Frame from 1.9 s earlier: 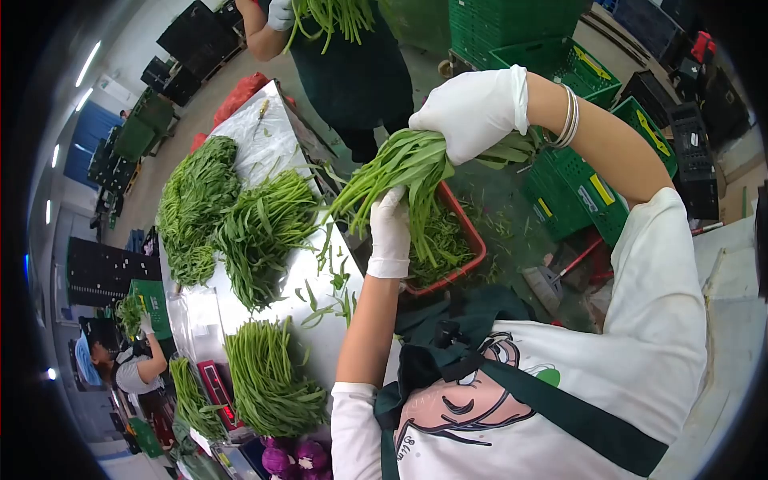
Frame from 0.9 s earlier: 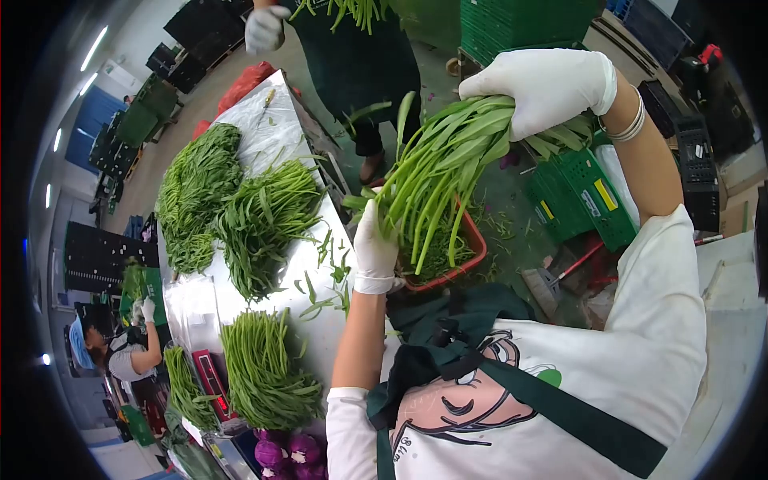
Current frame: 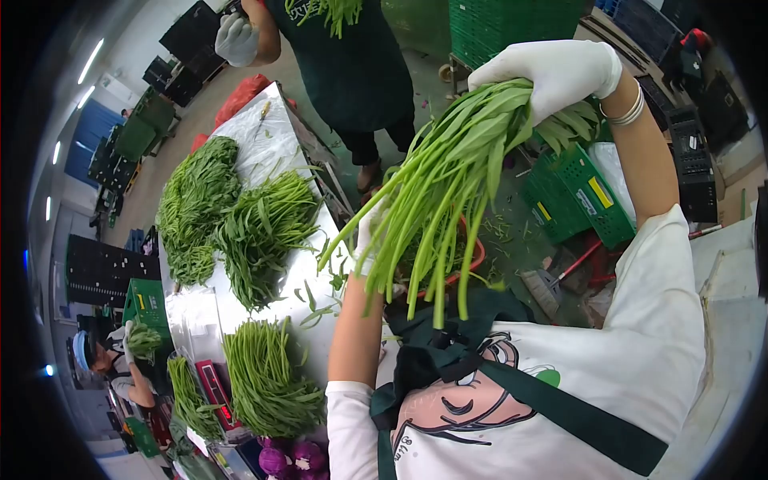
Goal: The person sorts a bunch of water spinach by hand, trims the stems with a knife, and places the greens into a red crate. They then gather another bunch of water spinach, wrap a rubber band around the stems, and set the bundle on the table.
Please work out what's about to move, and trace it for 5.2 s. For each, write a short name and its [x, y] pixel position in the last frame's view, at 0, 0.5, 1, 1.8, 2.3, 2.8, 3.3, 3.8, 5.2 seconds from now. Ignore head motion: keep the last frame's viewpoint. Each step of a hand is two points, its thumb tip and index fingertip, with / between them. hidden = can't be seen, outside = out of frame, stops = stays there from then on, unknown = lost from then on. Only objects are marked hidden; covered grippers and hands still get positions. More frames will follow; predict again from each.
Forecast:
bunch of water spinach: [470, 146] [483, 118] [459, 137] [467, 151] [480, 144] [461, 161] [448, 173] [465, 144] [451, 129]
left hand: [382, 196]/[405, 180] [388, 211]/[397, 221] [390, 196]/[417, 190] [405, 198]/[412, 194] [385, 233]/[370, 222] [411, 216]/[402, 202] [416, 200]/[418, 191] [402, 230]/[402, 230] [409, 219]/[422, 207]
right hand: [512, 133]/[488, 113] [520, 109]/[502, 89] [511, 123]/[485, 105] [508, 140]/[485, 118] [516, 140]/[496, 118] [499, 159]/[479, 131] [489, 167]/[467, 143] [504, 138]/[483, 118] [479, 121]/[466, 98]

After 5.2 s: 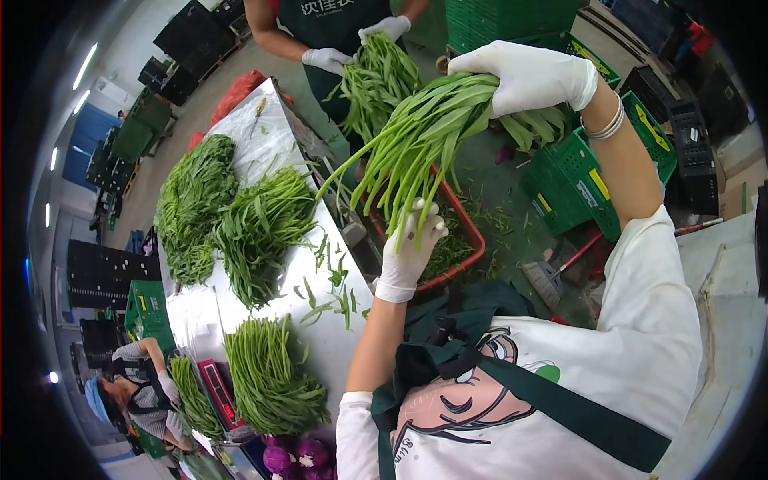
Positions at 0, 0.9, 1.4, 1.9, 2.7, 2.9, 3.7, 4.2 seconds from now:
bunch of water spinach: [446, 122] [457, 139] [462, 139] [460, 139] [470, 141] [469, 155] [470, 162] [471, 140]
left hand: [406, 215]/[419, 203] [345, 209]/[377, 185] [361, 205]/[372, 209] [362, 227]/[368, 183] [379, 196]/[373, 170] [407, 188]/[413, 189] [404, 183]/[403, 189] [382, 217]/[382, 222]
right hand: [476, 113]/[462, 90] [497, 125]/[478, 105] [501, 129]/[481, 109] [505, 130]/[479, 107] [509, 141]/[492, 113] [510, 152]/[489, 127] [507, 160]/[484, 137] [514, 136]/[491, 111]

